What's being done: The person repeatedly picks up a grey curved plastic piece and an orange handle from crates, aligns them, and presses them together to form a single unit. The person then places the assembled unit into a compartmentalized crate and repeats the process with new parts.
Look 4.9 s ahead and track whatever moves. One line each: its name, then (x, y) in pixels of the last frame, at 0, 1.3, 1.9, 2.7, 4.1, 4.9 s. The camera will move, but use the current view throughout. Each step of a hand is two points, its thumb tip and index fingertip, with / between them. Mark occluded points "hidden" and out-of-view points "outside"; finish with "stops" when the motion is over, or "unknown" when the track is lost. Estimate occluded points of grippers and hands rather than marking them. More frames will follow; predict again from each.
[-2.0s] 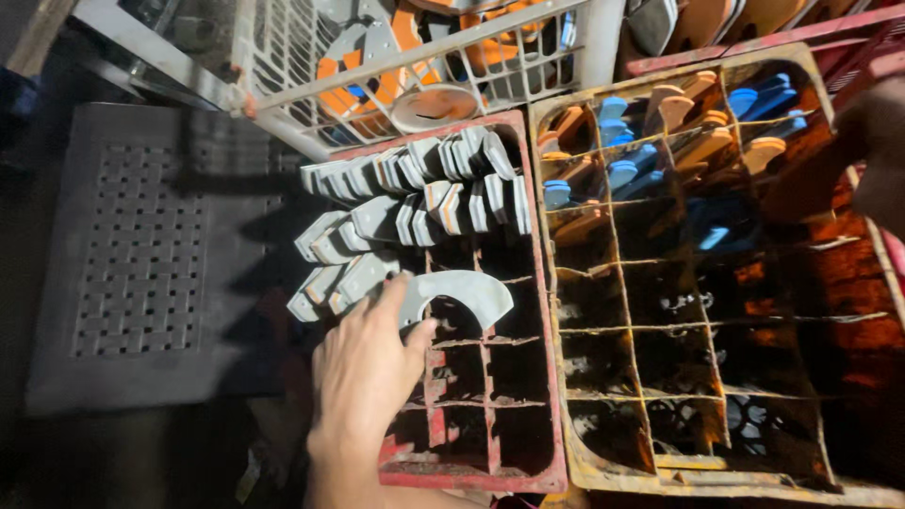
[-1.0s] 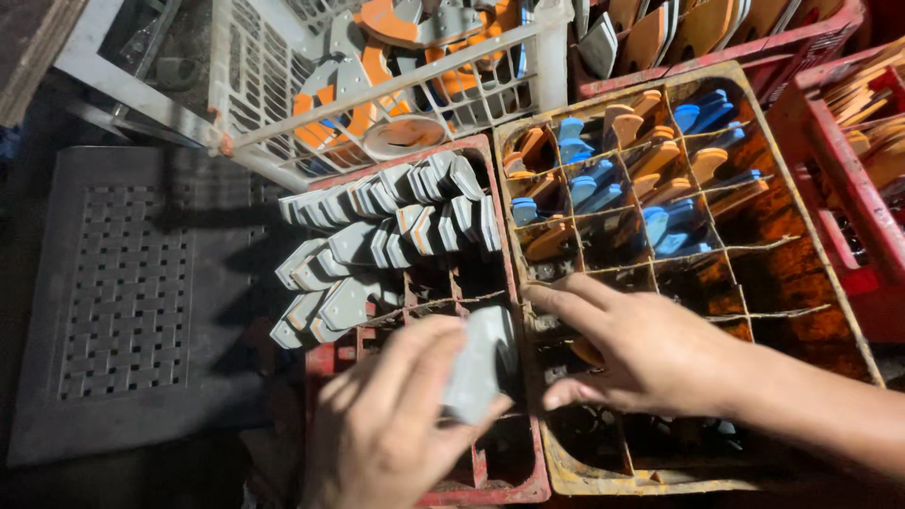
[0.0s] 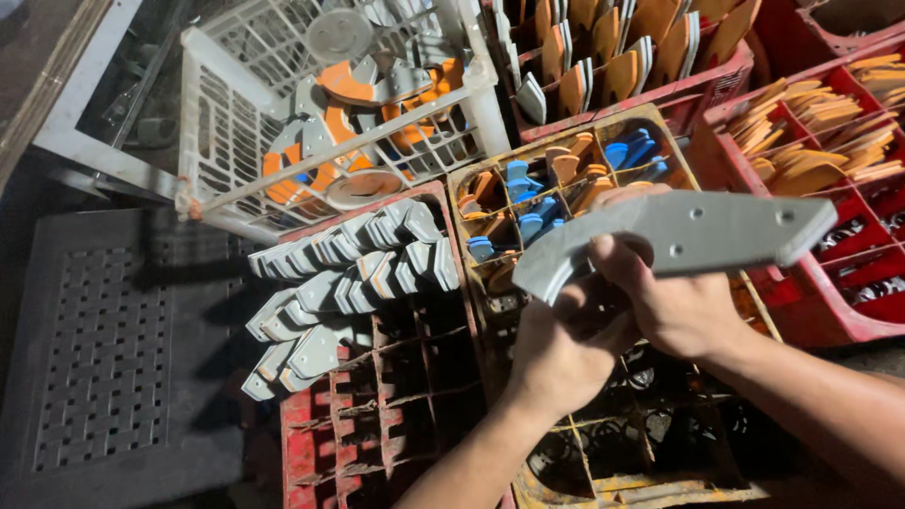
grey curved plastic piece: (672, 230) (630, 224) (614, 209) (610, 214) (607, 231) (564, 223)
orange curved handle piece: (622, 254) (566, 269) (571, 259) (568, 256) (569, 264) (565, 266)
left hand: (644, 311)/(629, 278) (579, 289)/(566, 268) (577, 288)/(578, 288) (572, 289)/(575, 285) (570, 304)/(570, 285) (563, 291)/(551, 291)
right hand: (598, 246)/(605, 218) (589, 258)/(583, 226) (592, 256)/(577, 239) (584, 258)/(572, 246) (604, 257)/(578, 237) (578, 259)/(579, 236)

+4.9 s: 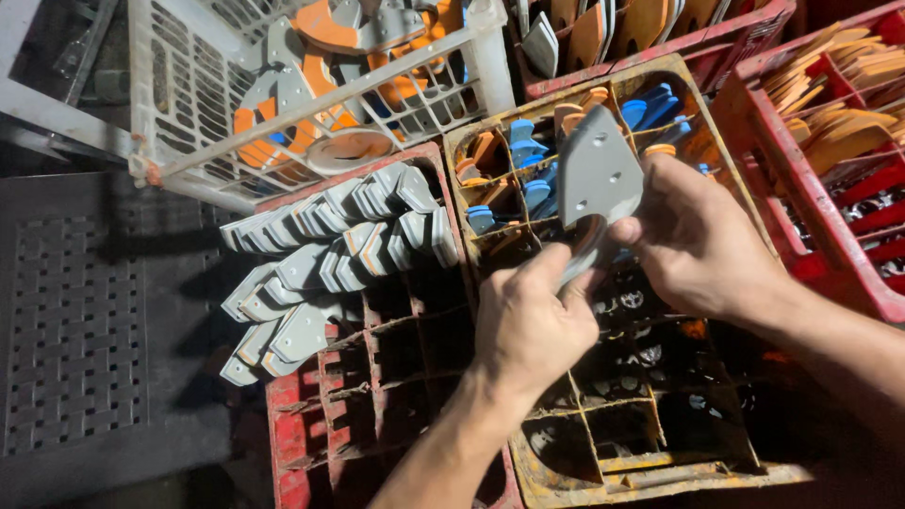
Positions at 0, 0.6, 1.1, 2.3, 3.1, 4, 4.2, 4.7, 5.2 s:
grey curved plastic piece: (595, 191) (654, 189) (643, 196) (670, 150) (741, 199) (616, 279) (552, 235) (533, 190) (611, 178)
orange curved handle piece: (595, 239) (591, 240) (590, 235) (616, 222) (643, 270) (573, 294) (560, 298) (528, 244) (610, 244)
left hand: (591, 268)/(578, 267) (611, 281)/(621, 257) (611, 277)/(622, 240) (623, 259)/(618, 237) (592, 273)/(640, 262) (601, 265)/(633, 284) (553, 223)/(598, 255) (532, 221)/(562, 229) (624, 199)/(642, 184)
right hand: (611, 231)/(610, 206) (631, 256)/(604, 200) (610, 244)/(599, 215) (635, 207)/(605, 204) (666, 255)/(617, 216) (623, 172)/(604, 232) (631, 182)/(631, 182) (730, 245)/(727, 241) (731, 242)/(736, 240)

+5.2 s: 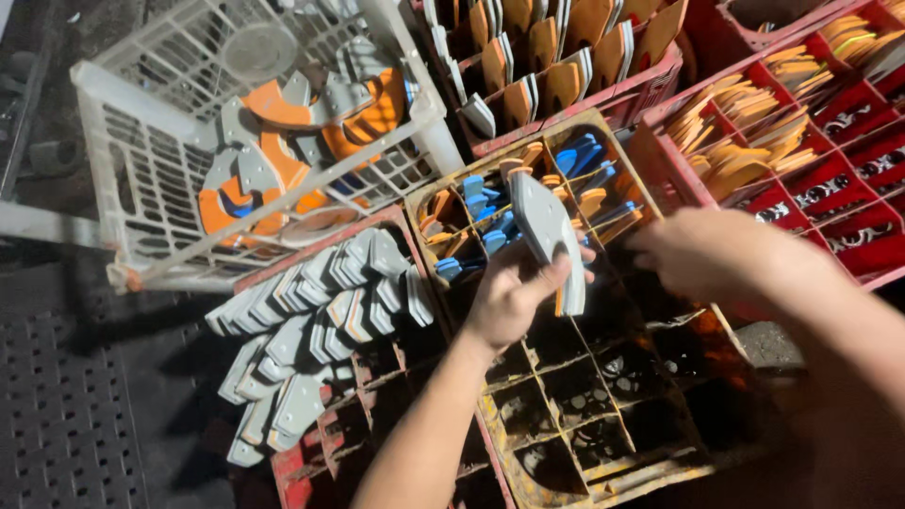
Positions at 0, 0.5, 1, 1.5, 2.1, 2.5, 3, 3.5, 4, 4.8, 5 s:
grey curved plastic piece: (552, 238) (552, 244) (563, 266) (561, 244) (566, 234) (565, 236) (569, 230) (564, 229) (565, 237) (572, 249) (574, 242)
orange curved handle piece: (559, 294) (561, 293) (565, 301) (569, 310) (571, 301) (571, 305) (567, 306) (569, 304) (573, 311) stops
orange curved handle piece: hidden hidden (636, 250) (627, 272) (589, 274) (585, 268) (587, 265) (584, 264) (587, 271) stops
left hand: (564, 258)/(579, 238) (563, 259)/(570, 234) (587, 280)/(599, 276) (573, 268)/(585, 263) (577, 262)/(589, 253) (576, 261)/(587, 246) (576, 272)/(596, 259) (579, 274)/(590, 261) (583, 277)/(593, 259) (584, 295)/(595, 271) (586, 293)/(599, 273)
right hand: (659, 270)/(664, 265) (663, 256)/(659, 240) (667, 248)/(640, 213) (639, 279)/(633, 235) (597, 274)/(589, 240) (594, 271)/(583, 240) stops

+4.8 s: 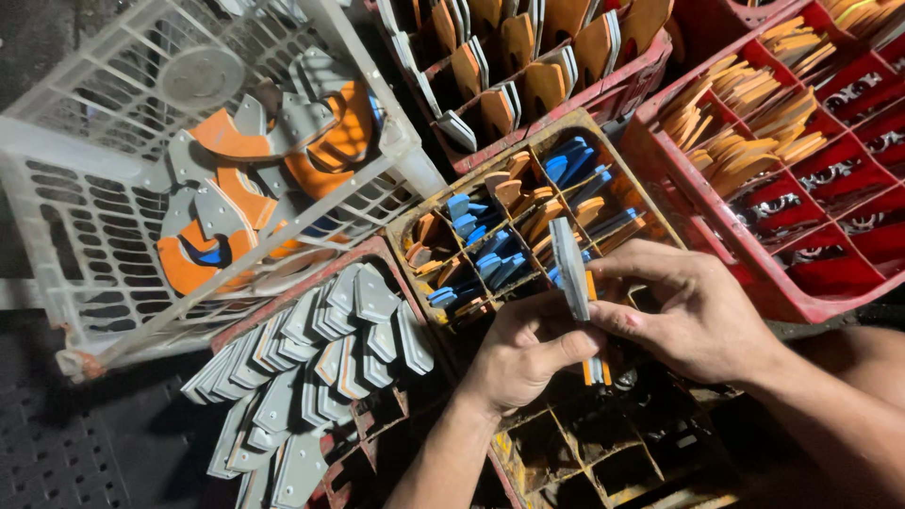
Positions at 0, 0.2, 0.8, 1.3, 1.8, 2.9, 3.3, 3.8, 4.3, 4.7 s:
grey curved plastic piece: (575, 286) (575, 278) (568, 293) (595, 256) (573, 255) (600, 274) (583, 276) (553, 269) (548, 266) (595, 305)
orange curved handle piece: (587, 368) (588, 363) (579, 373) (575, 337) hidden hidden (584, 371) (562, 311) (558, 311) (578, 367)
orange curved handle piece: (597, 318) (597, 317) (599, 340) (616, 318) (604, 304) (601, 360) (602, 367) (579, 312) (576, 312) (612, 399)
left hand: (594, 341)/(602, 308) (596, 338)/(607, 312) (594, 350)/(614, 323) (615, 350)/(596, 352) (607, 332)/(599, 317) (602, 338)/(605, 314) (594, 343)/(610, 318) (586, 325)/(597, 322) (584, 327)/(587, 338) (618, 374)/(634, 399)
right hand: (599, 313)/(584, 273) (597, 306)/(581, 274) (605, 307)/(582, 280) (623, 280)/(609, 261) (602, 284)/(593, 244) (587, 303)/(566, 275) (574, 312)/(559, 290) (594, 380)/(558, 239) (586, 391)/(561, 250) (631, 276)/(588, 269)

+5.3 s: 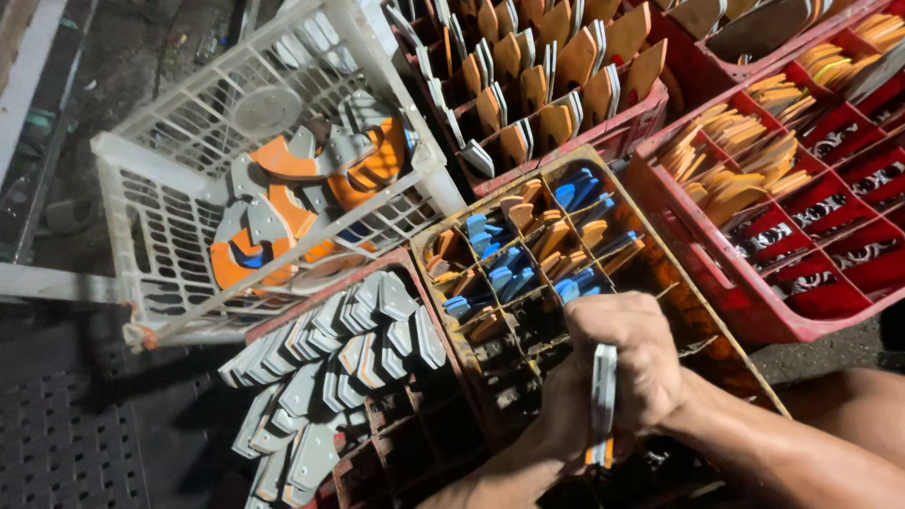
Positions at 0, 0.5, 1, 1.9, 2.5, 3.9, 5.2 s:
grey curved plastic piece: (602, 393) (608, 376) (376, 103) (304, 172) stops
orange curved handle piece: (609, 447) (600, 442) (373, 130) (263, 172) stops
grey curved plastic piece: (312, 458) (312, 458) (312, 458) (312, 458) (312, 458) outside (518, 329)
orange curved handle piece: hidden hidden hidden hidden hidden (627, 255) (662, 291)
left hand: (606, 358)/(630, 363) (597, 361)/(608, 349) (600, 334)/(599, 348) (618, 363)/(606, 368) (625, 368)/(613, 368) outside (512, 380)/(496, 374)
right hand: (648, 358)/(610, 360) (601, 341)/(590, 348) (403, 119)/(386, 91) (650, 237)/(642, 225) (638, 290)/(633, 270) (682, 248)/(671, 228) (653, 306)/(626, 258)

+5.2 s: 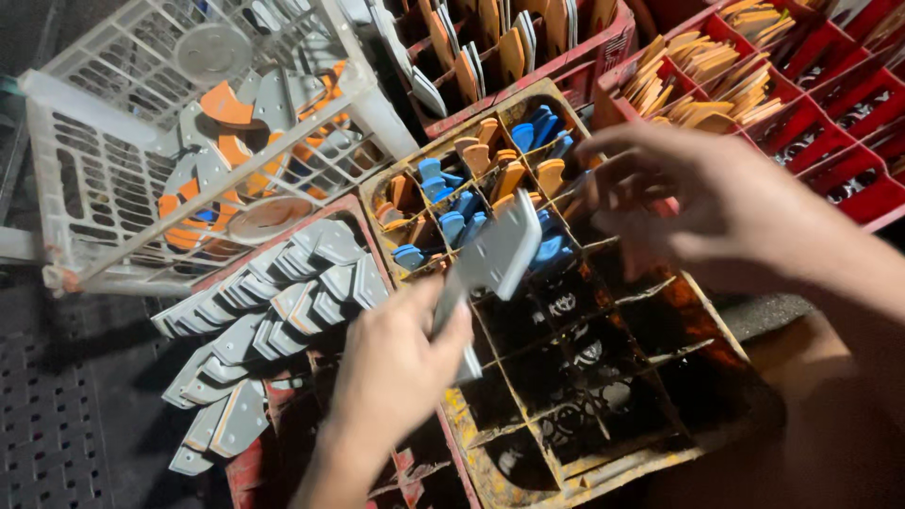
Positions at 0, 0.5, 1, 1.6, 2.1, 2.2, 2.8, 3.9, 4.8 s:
grey curved plastic piece: (484, 271) (494, 241) (503, 248) (507, 245) (505, 242) (498, 237) (478, 236) (484, 242) (493, 229)
orange curved handle piece: (622, 212) (559, 278) (535, 286) (533, 290) (531, 286) (525, 287) (516, 282) (523, 280) (527, 268)
left hand: (467, 313)/(454, 311) (507, 275)/(525, 283) (515, 285)/(529, 270) (519, 289)/(531, 272) (527, 300)/(543, 279) (525, 298)/(541, 279) (512, 287)/(526, 269) (522, 295)/(533, 279) (539, 303)/(544, 275)
right hand: (611, 227)/(586, 181) (553, 269)/(545, 243) (528, 271)/(516, 244) (530, 273)/(517, 241) (533, 272)/(517, 226) (524, 278)/(500, 204) (543, 343)/(497, 219) (525, 292)/(509, 219) (524, 267)/(530, 230)

